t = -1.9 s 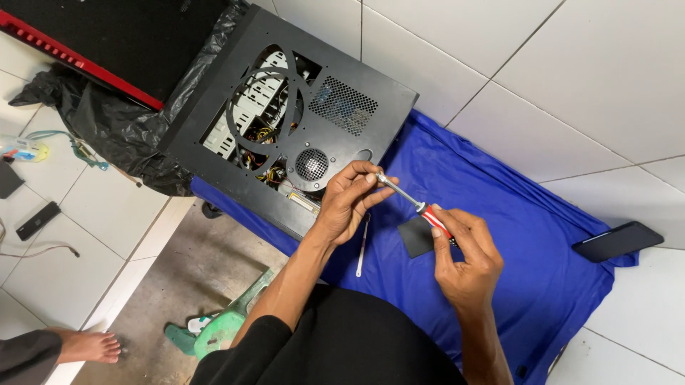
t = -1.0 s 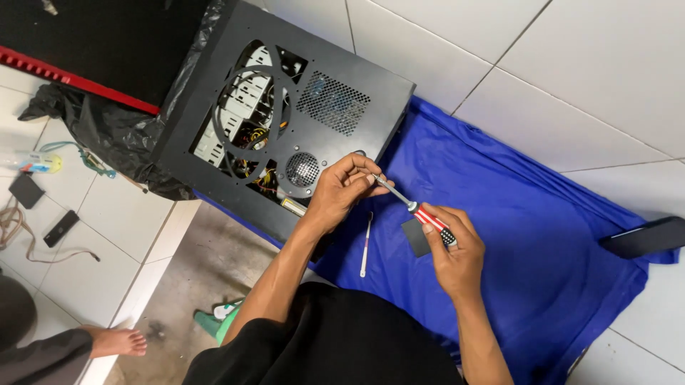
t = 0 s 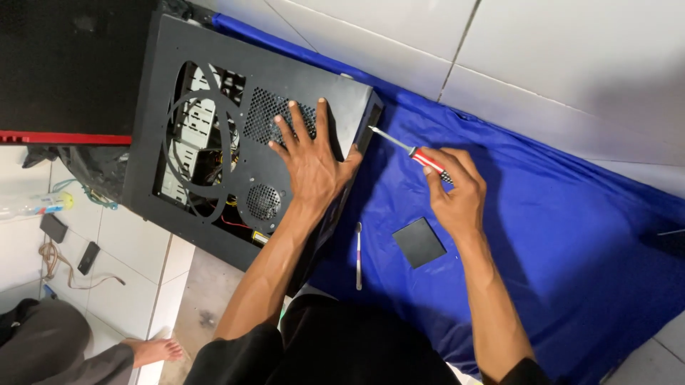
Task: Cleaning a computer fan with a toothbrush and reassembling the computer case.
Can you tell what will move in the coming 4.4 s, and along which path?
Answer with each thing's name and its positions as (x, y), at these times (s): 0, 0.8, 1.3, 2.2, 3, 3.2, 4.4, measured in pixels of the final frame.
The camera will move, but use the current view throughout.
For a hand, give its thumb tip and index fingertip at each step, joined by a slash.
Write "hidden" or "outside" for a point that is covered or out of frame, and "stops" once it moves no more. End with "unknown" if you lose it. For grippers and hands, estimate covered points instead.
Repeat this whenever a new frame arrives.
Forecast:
red and white striped screwdriver: (415, 154) (411, 142) (409, 138) (403, 143) (406, 142) (409, 141) (412, 142)
left hand: (356, 151)/(321, 102) (356, 150)/(325, 99) (356, 150)/(326, 102) (359, 149)/(328, 100) (353, 206)/(319, 155) (341, 243)/(308, 190) (293, 231)/(257, 195)
right hand: (426, 169)/(421, 153) (418, 160)/(417, 143) (416, 152)/(419, 139) (417, 156)/(418, 143) (420, 144)/(414, 140) (419, 156)/(425, 136) (421, 151)/(426, 141)

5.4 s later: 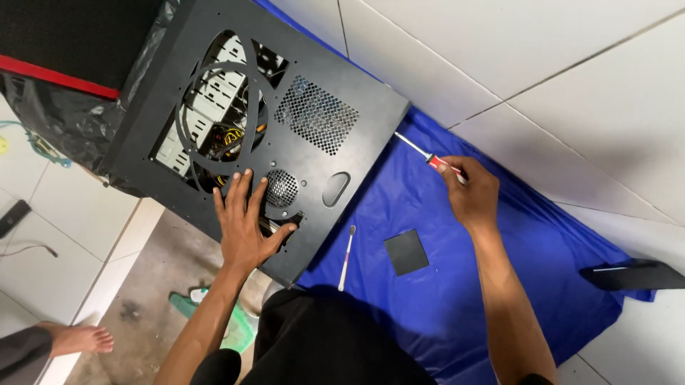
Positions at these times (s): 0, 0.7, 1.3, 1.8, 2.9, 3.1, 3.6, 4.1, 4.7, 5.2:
red and white striped screwdriver: (433, 160) (426, 162) (434, 157) (443, 211) (420, 239) stops
white and pink toothbrush: (347, 258) (347, 258) (347, 258) (347, 258) (302, 222) (282, 205) (289, 203) (331, 158) (334, 134) (285, 99)
left hand: (301, 225)/(267, 180) (300, 224)/(266, 181) (299, 222)/(266, 180) (288, 212)/(261, 179) (184, 150)/(143, 103) (183, 142)/(146, 89) (177, 141)/(143, 86) (201, 151)/(190, 108) (249, 160)/(247, 124) (239, 156)/(240, 129)
right hand: (437, 168)/(441, 166) (436, 164)/(433, 169) (440, 165)/(440, 163) (438, 219)/(449, 218) (305, 263)/(305, 236) (275, 242)/(283, 215) (280, 251)/(286, 217) (323, 200)/(332, 168) (327, 180)/(335, 141) (306, 140)/(298, 111)

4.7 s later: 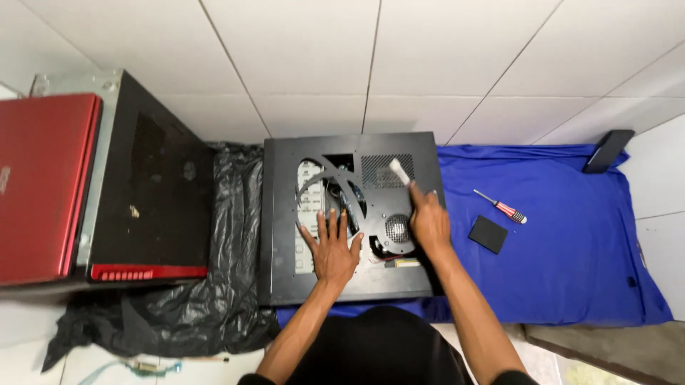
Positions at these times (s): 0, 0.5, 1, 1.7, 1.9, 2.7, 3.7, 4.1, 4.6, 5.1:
white and pink toothbrush: (406, 179) (367, 178) (292, 189) (322, 259) (405, 247) (412, 254) (404, 186) (386, 175) (375, 165) (371, 179)
left hand: (363, 232)/(342, 213) (357, 232)/(340, 220) (291, 244)/(268, 225) (280, 258)/(264, 241) (281, 258)/(259, 235) (307, 243)/(275, 224) (305, 242)/(272, 225) stops
right hand: (417, 211)/(405, 185) (391, 194)/(374, 182) (313, 218)/(295, 198) (353, 270)/(333, 258) (412, 284)/(403, 261) (414, 285)/(414, 261) (417, 213)/(408, 195) (398, 198)/(388, 180) (375, 191)/(376, 174) (373, 207)/(372, 191)

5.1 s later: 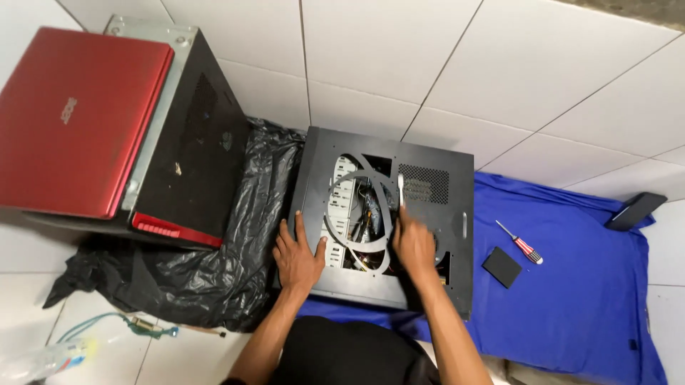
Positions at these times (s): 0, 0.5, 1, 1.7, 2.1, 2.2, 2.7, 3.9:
white and pink toothbrush: (401, 197) (400, 218) (446, 214) (451, 204) (423, 192) (409, 197) (427, 198) (436, 265)
right hand: (399, 225)/(401, 209) (403, 243)/(401, 225) (445, 241)/(449, 221) (450, 230)/(453, 211) (423, 220)/(419, 200) (424, 218)/(415, 199) (444, 214)/(435, 200) (460, 276)/(448, 267)

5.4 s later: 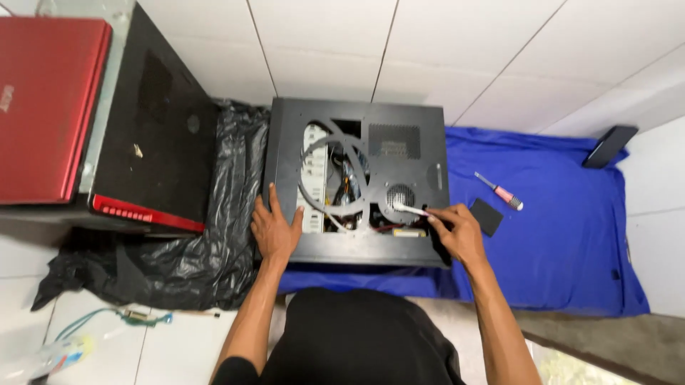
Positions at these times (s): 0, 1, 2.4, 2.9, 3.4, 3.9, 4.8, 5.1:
white and pink toothbrush: (420, 212) (415, 206) (293, 225) (298, 126) (296, 107) (289, 133) (393, 182) (283, 206)
left hand: (301, 209)/(271, 186) (302, 208)/(270, 187) (283, 245)/(262, 216) (289, 214)/(256, 202) (284, 201)/(256, 195) (285, 200)/(258, 194) (264, 205)/(257, 214) (254, 209)/(265, 221)
right hand: (437, 219)/(432, 211) (430, 208)/(431, 205) (319, 216)/(309, 215) (325, 146)/(311, 135) (310, 133)/(305, 122) (313, 165)/(306, 143) (398, 203)/(399, 189) (296, 218)/(296, 213)

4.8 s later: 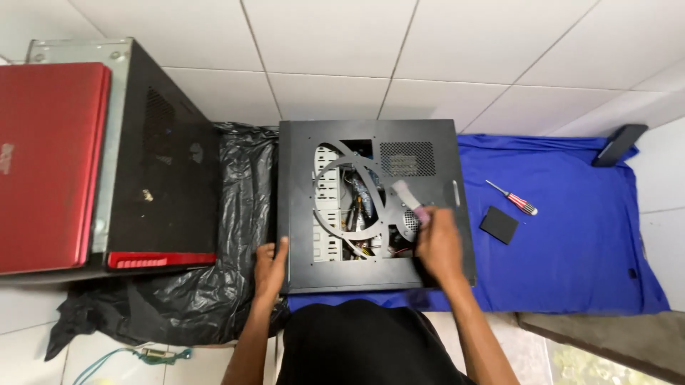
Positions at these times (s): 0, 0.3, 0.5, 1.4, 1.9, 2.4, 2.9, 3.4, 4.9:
white and pink toothbrush: (414, 205) (304, 240) (287, 227) (511, 256) (513, 251) (474, 259) hidden hidden (510, 115)
black computer case with cut-out side panel: (372, 203) (372, 203) (372, 203) (405, 199) (401, 194) (384, 191) (429, 193) (490, 190) (548, 199)
left hand: (282, 237)/(274, 245) (272, 241)/(281, 249) (275, 243)/(285, 254) (389, 270)/(367, 275) (380, 259)/(357, 269) (426, 266)/(391, 272) (523, 325)/(492, 261) (553, 319)/(550, 250) (529, 296)/(483, 222)
right hand: (422, 227)/(421, 212) (320, 251)/(318, 246) (305, 243)/(306, 239) (505, 260)/(507, 265) (503, 257)/(505, 265) (472, 268)/(465, 275) (484, 277)/(486, 264) (496, 265)/(500, 253) (549, 97)/(535, 95)

